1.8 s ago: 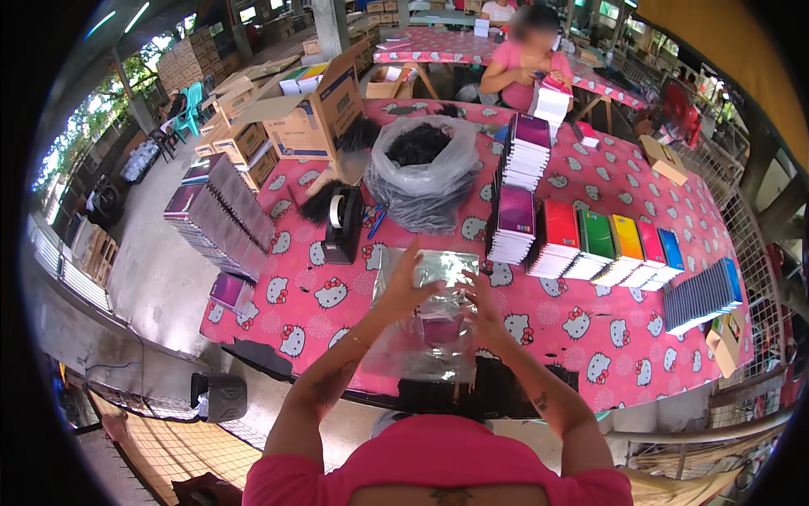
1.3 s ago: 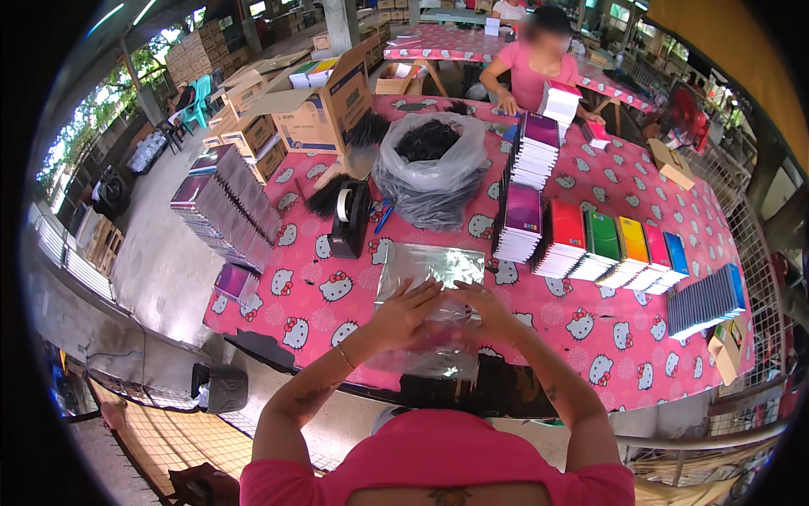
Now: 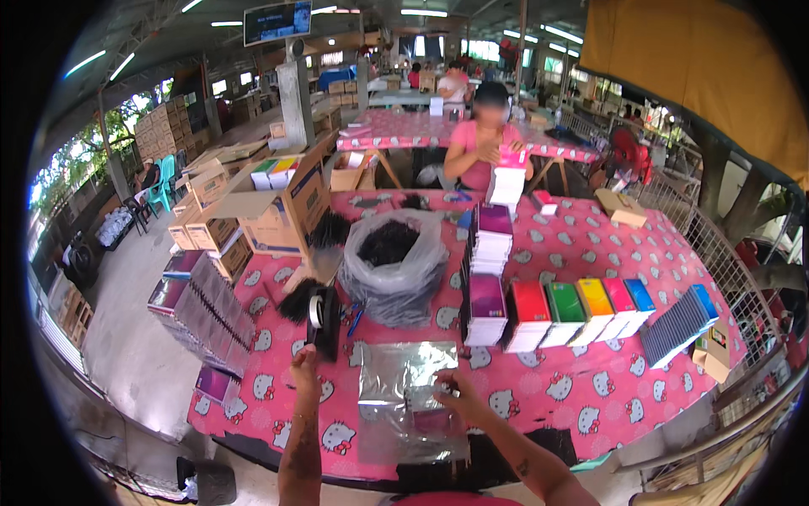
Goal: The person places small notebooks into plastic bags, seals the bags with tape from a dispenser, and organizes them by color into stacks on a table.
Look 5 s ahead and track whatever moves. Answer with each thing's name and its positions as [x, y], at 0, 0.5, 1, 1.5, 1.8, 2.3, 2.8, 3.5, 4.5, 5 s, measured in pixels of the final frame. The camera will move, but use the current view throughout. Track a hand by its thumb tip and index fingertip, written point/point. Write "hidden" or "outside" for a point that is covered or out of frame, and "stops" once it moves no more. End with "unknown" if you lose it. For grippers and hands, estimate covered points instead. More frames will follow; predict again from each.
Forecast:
plastic-wrapped notebook bundle with purple cover: [427, 407] [421, 408] [427, 404] [438, 418] [394, 430] [189, 395] [198, 393] [256, 403] stops
blue notebook: [640, 295] [640, 295] [640, 295] [640, 295] [640, 295] [640, 295] [640, 295] [655, 338] [693, 348] [693, 348]
pink notebook: [618, 295] [618, 295] [618, 295] [618, 295] [618, 295] [618, 295] [618, 295] [634, 286] [650, 367] [650, 367]
yellow notebook: [594, 297] [594, 297] [594, 297] [594, 297] [594, 297] [594, 297] [594, 297] [594, 297] [586, 314] [579, 389]
red notebook: [530, 301] [530, 301] [530, 301] [530, 301] [530, 301] [530, 301] [530, 301] [530, 301] [526, 301] [566, 335]
left hand: [309, 349]/[311, 350] [414, 396]/[405, 385] [418, 372]/[410, 358] [437, 413]/[420, 376] [389, 433]/[369, 413] [188, 397]/[190, 405] [230, 374]/[213, 375] [608, 316]/[619, 303] [520, 323]/[526, 306] [564, 376]/[574, 357]
right hand: [432, 398]/[433, 379] [426, 398]/[427, 377] [429, 396]/[431, 371] [431, 409]/[437, 376] [406, 411]/[403, 394] [419, 420]/[417, 409] [534, 388]/[545, 372] [628, 365]/[632, 356] [590, 340]/[590, 322] [584, 409]/[581, 396]

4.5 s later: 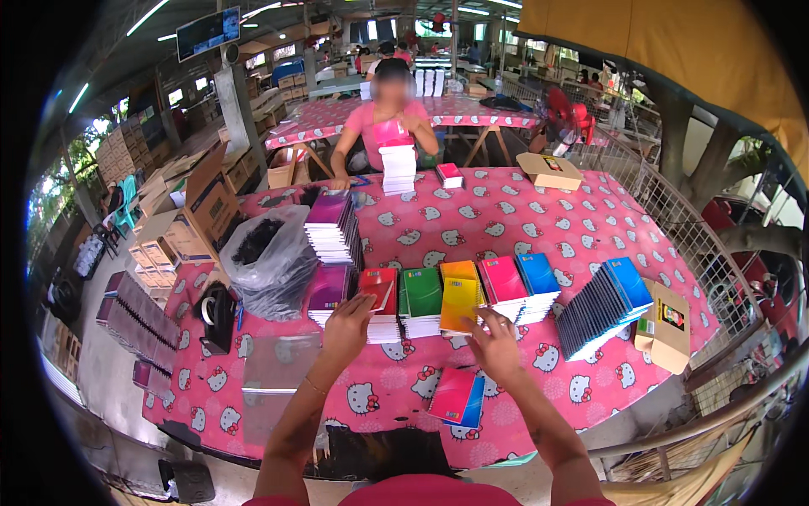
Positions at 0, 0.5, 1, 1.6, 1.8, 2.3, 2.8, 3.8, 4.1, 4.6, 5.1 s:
yellow notebook: [459, 305] [456, 392] [474, 403] hidden hidden hidden hidden hidden hidden hidden hidden
red notebook: [375, 290] [412, 331] [451, 395] hidden hidden hidden hidden hidden hidden hidden hidden
green notebook: [420, 291] [420, 291] [427, 287] [446, 405] [446, 405] [446, 405] [446, 405] [446, 405] [446, 405] hidden hidden
pink notebook: [502, 278] [502, 278] [503, 287] [477, 401] [477, 401] hidden hidden hidden hidden hidden hidden
yellow notebook: [458, 269] [458, 269] [458, 269] [481, 277] [470, 301] [449, 393] [449, 393] [449, 393] [449, 393] [424, 377] hidden
blue notebook: [537, 273] [537, 273] [537, 273] [554, 274] [525, 317] [480, 403] [478, 400] [481, 383] [484, 385] [456, 385] hidden
purple notebook: [329, 287] [329, 287] [329, 287] [329, 287] [329, 287] [334, 282] [398, 321] [457, 396] [463, 393] hidden hidden
purple notebook: hidden hidden hidden hidden hidden hidden [360, 309] [377, 334] [438, 383] [430, 406] hidden
left hand: [372, 314]/[377, 296] [413, 377]/[422, 357] [423, 316]/[424, 296] [481, 309]/[480, 295] [448, 307]/[459, 293] [354, 307]/[352, 286] [386, 358]/[390, 341] [374, 343]/[357, 329] [414, 378]/[415, 373] [425, 406]/[418, 389] [313, 433]/[298, 401]
right hand: [475, 335]/[469, 313] [467, 414]/[461, 400] [505, 336]/[499, 318] [544, 301]/[544, 280] [516, 351]/[519, 340] [479, 401]/[493, 388] [481, 391]/[491, 384] [455, 398]/[442, 381] [474, 398]/[494, 384] [445, 394]/[452, 390] [333, 400]/[342, 372]

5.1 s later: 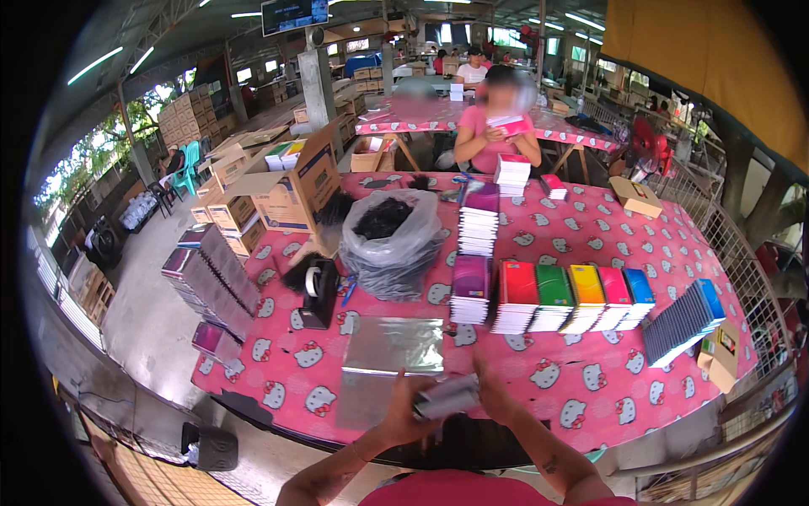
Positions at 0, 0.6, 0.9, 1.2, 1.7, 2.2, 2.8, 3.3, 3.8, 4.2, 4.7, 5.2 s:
stack of assorted spiral notebooks: [446, 397] [378, 392] [376, 394] [384, 402] [388, 399] [396, 373] [389, 371] [390, 370] [390, 370] [392, 368] stops
left hand: [439, 419]/[433, 386] [381, 416]/[365, 373] [383, 415]/[366, 374] [389, 425]/[376, 388] [399, 421]/[387, 382] [384, 356]/[368, 369] [366, 359]/[372, 368] [364, 416]/[365, 409] [357, 363]/[354, 362] [387, 327]/[386, 324] [393, 332]/[395, 324] [385, 372]/[388, 368]
right hand: [461, 386]/[465, 360] [378, 412]/[400, 373] [374, 416]/[398, 378] [382, 423]/[400, 386] [387, 425]/[396, 381] [430, 392]/[436, 356] [418, 375]/[425, 371] [423, 420]/[422, 412] [396, 400]/[398, 380] [370, 403]/[376, 377] [367, 400]/[374, 381] [369, 403]/[375, 385]

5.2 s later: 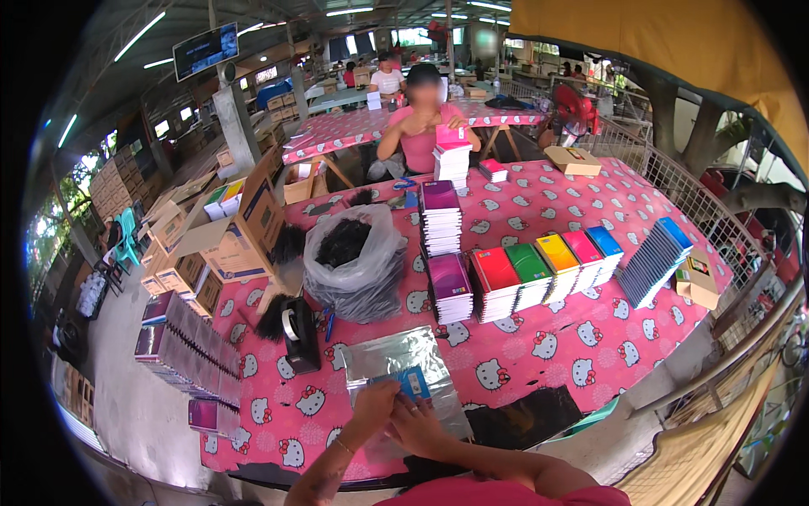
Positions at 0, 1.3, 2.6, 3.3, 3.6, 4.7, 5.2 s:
clear plastic wrapping sheet: [404, 385] [396, 392] [401, 392] [395, 393] [413, 383] [402, 403] [399, 401]
left hand: [394, 394]/[395, 389] [355, 406]/[343, 390] [393, 392]/[389, 395] [408, 409]/[395, 391] [406, 412]/[401, 394] [298, 361]/[302, 361] [332, 385]/[333, 378]
right hand: [390, 430]/[389, 409] [420, 409]/[412, 395] [418, 410]/[412, 398] [397, 386]/[392, 371] [397, 355]/[400, 363] [394, 408]/[385, 389] [391, 403]/[387, 383]

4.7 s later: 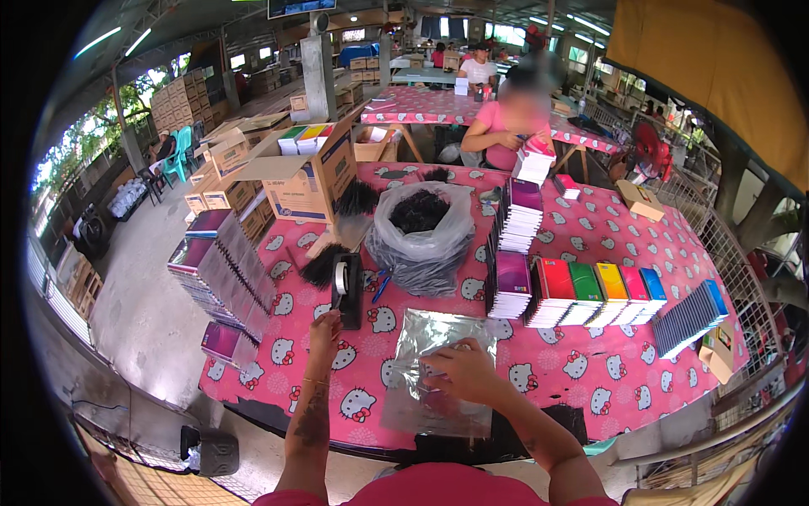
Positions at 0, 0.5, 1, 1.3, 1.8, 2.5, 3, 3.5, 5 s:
stack of assorted spiral notebooks: [441, 381] [440, 373] [439, 367] [440, 371] [438, 365] [448, 377] [444, 364] stops
clear plastic wrapping sheet: [440, 381] [438, 376] [437, 374] [440, 374] [439, 369] [448, 377] [444, 364] [439, 370] [441, 372]
left hand: [334, 314]/[338, 314] [366, 346]/[368, 339] [415, 357]/[421, 350] [435, 352]/[442, 339] [429, 349]/[419, 327] [430, 379]/[436, 358] [437, 352]/[427, 344] [336, 306]/[328, 305] [449, 373]/[439, 339]
right hand: [427, 384]/[423, 363] [426, 378]/[428, 358] [456, 360]/[460, 329] [450, 391]/[436, 365] [449, 339]/[438, 333] [448, 375]/[442, 356] [447, 355]/[448, 334] [449, 357]/[447, 337] [456, 374]/[455, 365]

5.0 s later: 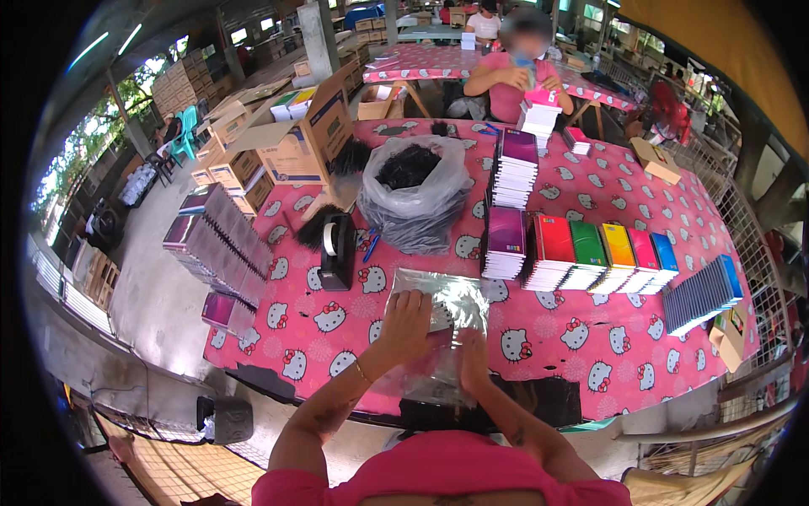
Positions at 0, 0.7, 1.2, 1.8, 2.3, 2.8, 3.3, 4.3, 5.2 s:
stack of assorted spiral notebooks: [432, 333] [443, 339] [437, 345] [423, 345] [434, 340] [442, 342] [439, 358] [442, 338] [439, 342]
clear plastic wrapping sheet: [432, 335] [440, 339] [433, 345] [421, 344] [434, 340] [442, 342] [439, 358] [442, 338] [439, 342]
left hand: [439, 337]/[429, 301] [389, 302]/[393, 291] [325, 281]/[325, 280] [408, 325]/[417, 319] [435, 329]/[442, 323] [434, 326]/[433, 301] [425, 354]/[439, 335] [417, 308]/[409, 292] [430, 321]/[425, 308]
right hand: [448, 338]/[450, 328] [447, 338]/[454, 307] [417, 351]/[416, 336] [415, 350]/[423, 328] [444, 364]/[436, 338] [452, 327]/[450, 312] [448, 354]/[442, 338] [448, 336]/[452, 319] [448, 333]/[455, 314]

